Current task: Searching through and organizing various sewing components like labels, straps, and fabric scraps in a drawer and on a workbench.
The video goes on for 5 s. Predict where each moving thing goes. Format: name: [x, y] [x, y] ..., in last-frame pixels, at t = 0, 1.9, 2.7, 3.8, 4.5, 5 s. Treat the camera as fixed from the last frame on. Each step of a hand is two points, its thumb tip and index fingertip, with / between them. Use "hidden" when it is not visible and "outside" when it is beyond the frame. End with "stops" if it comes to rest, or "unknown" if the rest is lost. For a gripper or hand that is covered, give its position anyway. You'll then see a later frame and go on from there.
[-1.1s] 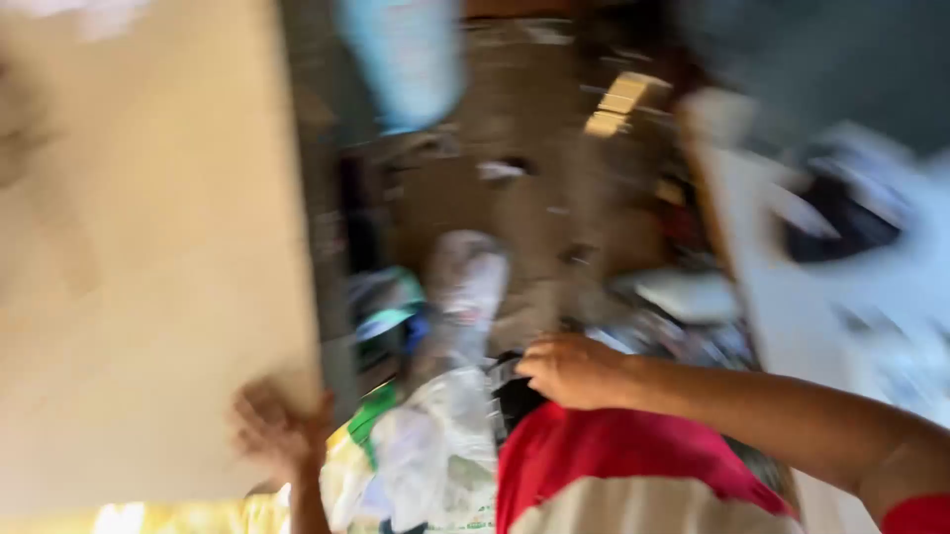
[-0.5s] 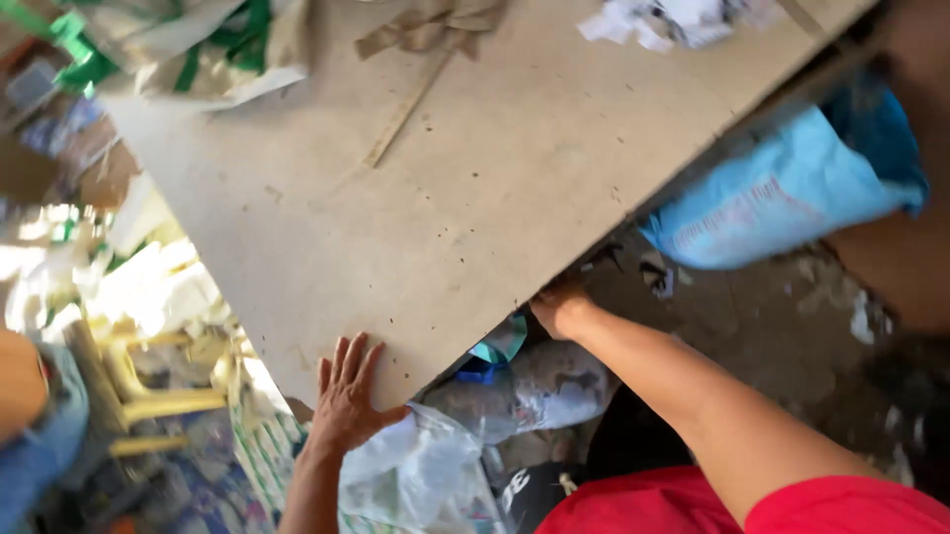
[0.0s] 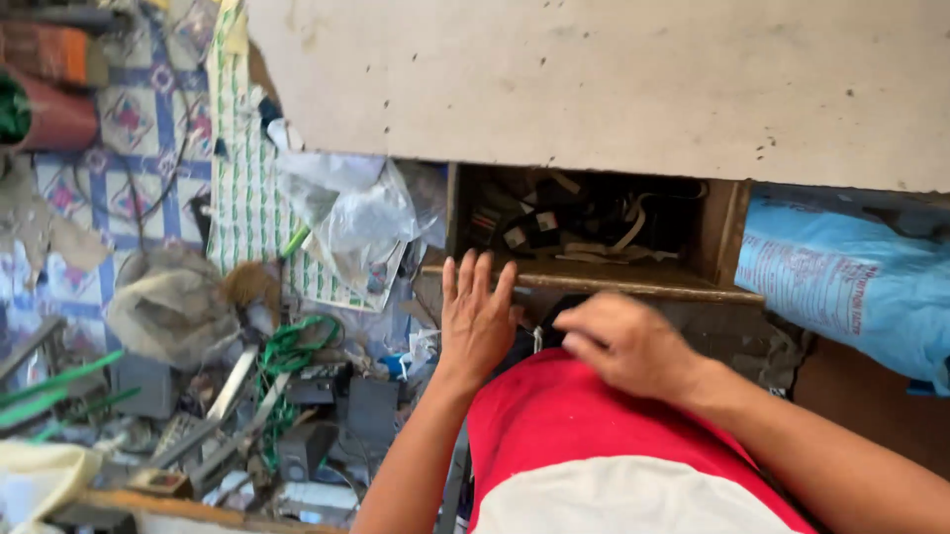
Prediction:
wooden drawer: [594, 234] [576, 280] stops
small white plastic needle case: hidden hidden [550, 103] [539, 98] [532, 101] [532, 101]
grey needle packet: hidden hidden [614, 78] [608, 88] [612, 146] [606, 149]

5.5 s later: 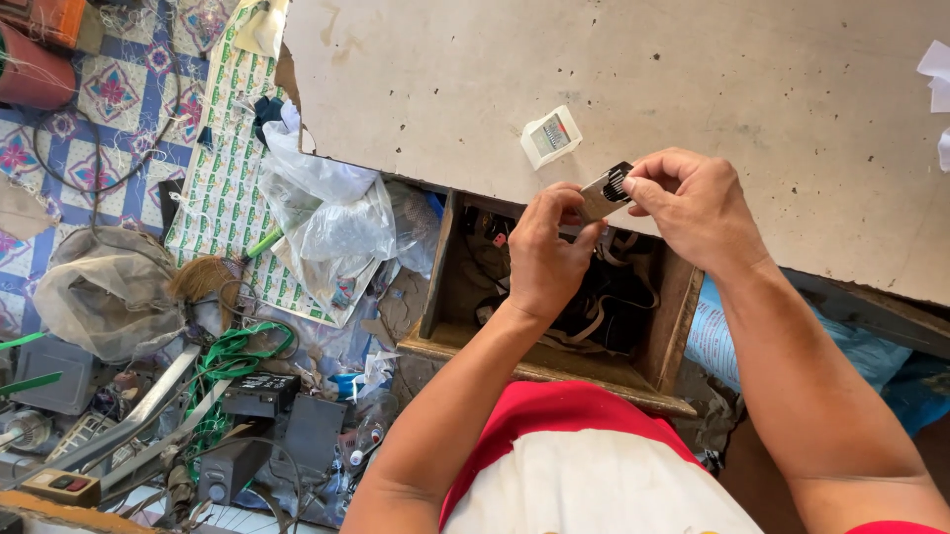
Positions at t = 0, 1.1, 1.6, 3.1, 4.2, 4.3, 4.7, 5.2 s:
grey needle packet: [607, 191] [598, 206] [597, 210] [578, 107] [576, 181] [576, 181] [578, 183] [567, 189]
grey needle packet with round sticker: hidden hidden hidden [546, 168] [556, 229] stops
left hand: [603, 218]/[580, 202] [599, 209]/[584, 195] [599, 218]/[592, 193] [546, 173]/[538, 118] [557, 192]/[559, 187] stops
right hand: [636, 185]/[626, 185] [635, 201]/[616, 195] [610, 214]/[610, 194] [592, 99]/[600, 98] [610, 175]/[587, 159] [614, 173]/[591, 158] [616, 172]/[595, 159] [600, 189]/[594, 161]

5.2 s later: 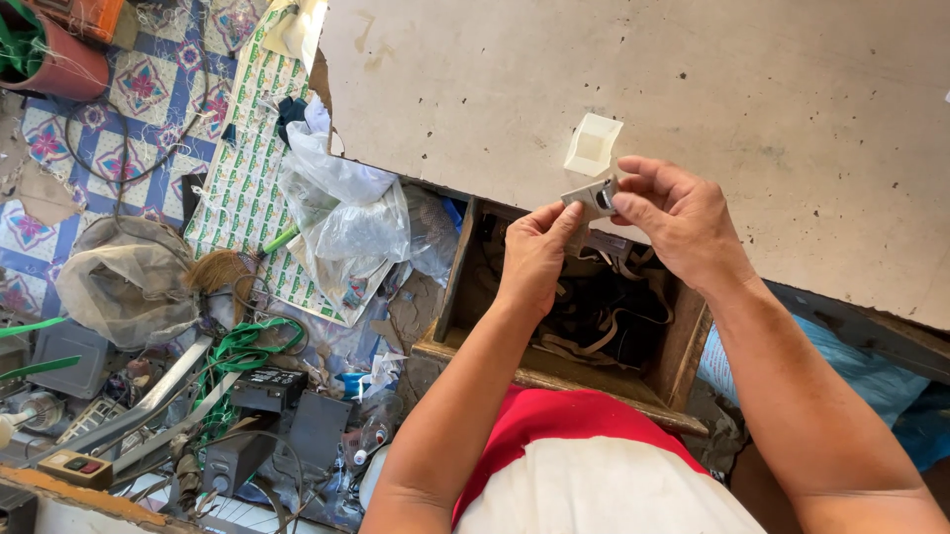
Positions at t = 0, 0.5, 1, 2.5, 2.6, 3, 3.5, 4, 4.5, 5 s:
small white plastic needle case: [592, 145] [592, 145] [592, 145] [599, 129] [617, 141] stops
grey needle packet: [589, 199] [606, 180] [626, 118] hidden hidden hidden hidden hidden hidden hidden
grey needle packet with round sticker: [574, 240] [572, 220] [543, 176] hidden hidden hidden hidden hidden hidden hidden
green needle packet with red and white label: hidden hidden hidden hidden hidden [531, 304] [543, 300] [602, 131] outside outside
left hand: [583, 204]/[584, 199] [595, 193]/[596, 180] [563, 183]/[559, 137] [596, 140]/[595, 91] [614, 176]/[594, 108] [454, 263]/[444, 237] [540, 305]/[538, 295] [596, 167]/[581, 140] outside outside
right hand: [622, 200]/[617, 172] [633, 160]/[607, 149] [628, 118]/[631, 88] unknown

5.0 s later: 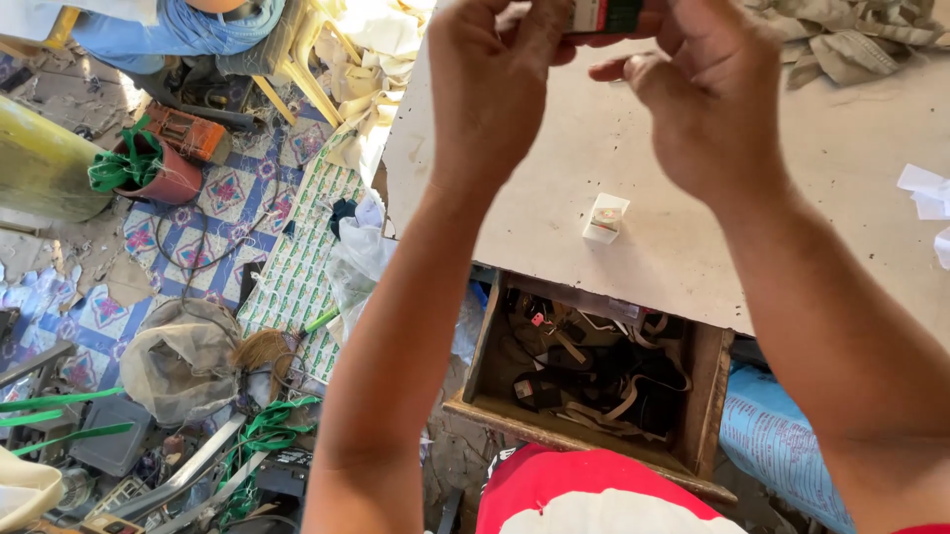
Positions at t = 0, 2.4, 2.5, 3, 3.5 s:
green needle packet with red and white label: [525, 392] [540, 355] [542, 348] [554, 291] [583, 153]
left hand: outside/[571, 26] [528, 377]/[534, 381] [534, 381]/[535, 387] [547, 380]/[523, 374] [576, 179]/[566, 151]
right hand: [629, 54]/outside [656, 207]/[653, 203] [670, 229]/[665, 228] [663, 316]/[659, 313] [607, 167]/[606, 141]

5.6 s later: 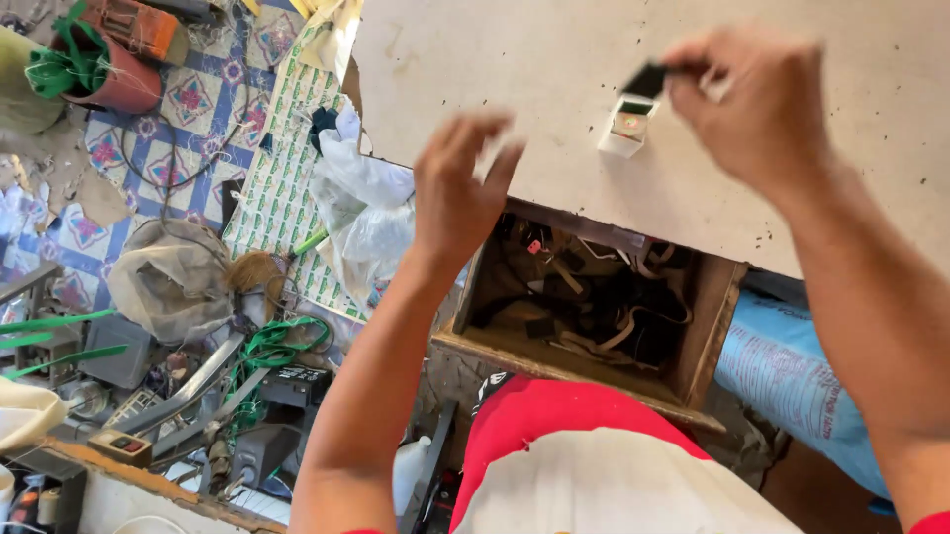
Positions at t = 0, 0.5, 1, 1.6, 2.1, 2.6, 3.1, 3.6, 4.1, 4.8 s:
green needle packet with red and white label: [646, 80] [639, 106] hidden hidden hidden hidden hidden hidden hidden hidden
green needle packet with red and white label: [539, 326] [539, 326] hidden hidden hidden [599, 250] [575, 13] [573, 15] [583, 77] [581, 76]
left hand: [518, 140]/[509, 126] [517, 313]/[516, 300] [532, 326]/[538, 327] [545, 322]/[544, 330] [527, 331]/[529, 335] [580, 266]/[592, 258] [555, 52]/[566, 37] [552, 42]/[566, 16] [560, 85]/[573, 89] [572, 82]/[580, 93]
right hand: [669, 70]/[671, 56] [660, 101]/[648, 97] [678, 156]/[678, 163] [664, 290]/[661, 288] [716, 291]/[712, 289] [644, 252]/[642, 221] [597, 14]/outside outside [630, 31]/[617, 33] [618, 27]/[618, 41]

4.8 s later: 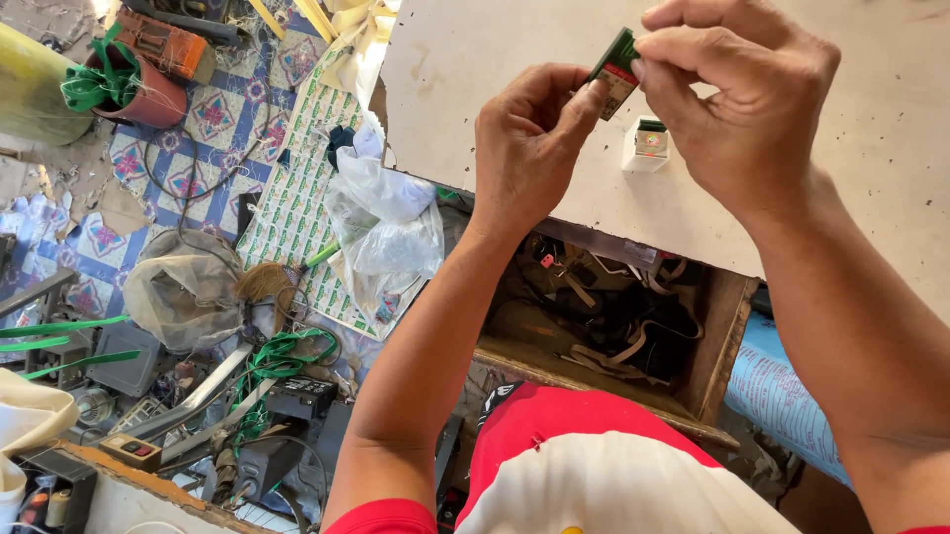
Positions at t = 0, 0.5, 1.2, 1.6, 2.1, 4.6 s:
small white plastic needle case: [647, 144] [647, 144] [647, 144] [647, 144] [647, 144] [629, 161]
green needle packet with red and white label: [613, 74] [597, 81] [567, 140] [560, 148] [557, 158] hidden
left hand: [600, 85]/[605, 97] [618, 101]/[615, 57] [577, 142]/[546, 157] [579, 144]/[563, 119] [576, 151]/[565, 129] [639, 167]/[612, 133]
right hand: [641, 38]/[642, 49] [617, 101]/[622, 86] [607, 143]/[578, 148] [601, 151]/[574, 148] [595, 164]/[585, 160] [677, 199]/[666, 202]

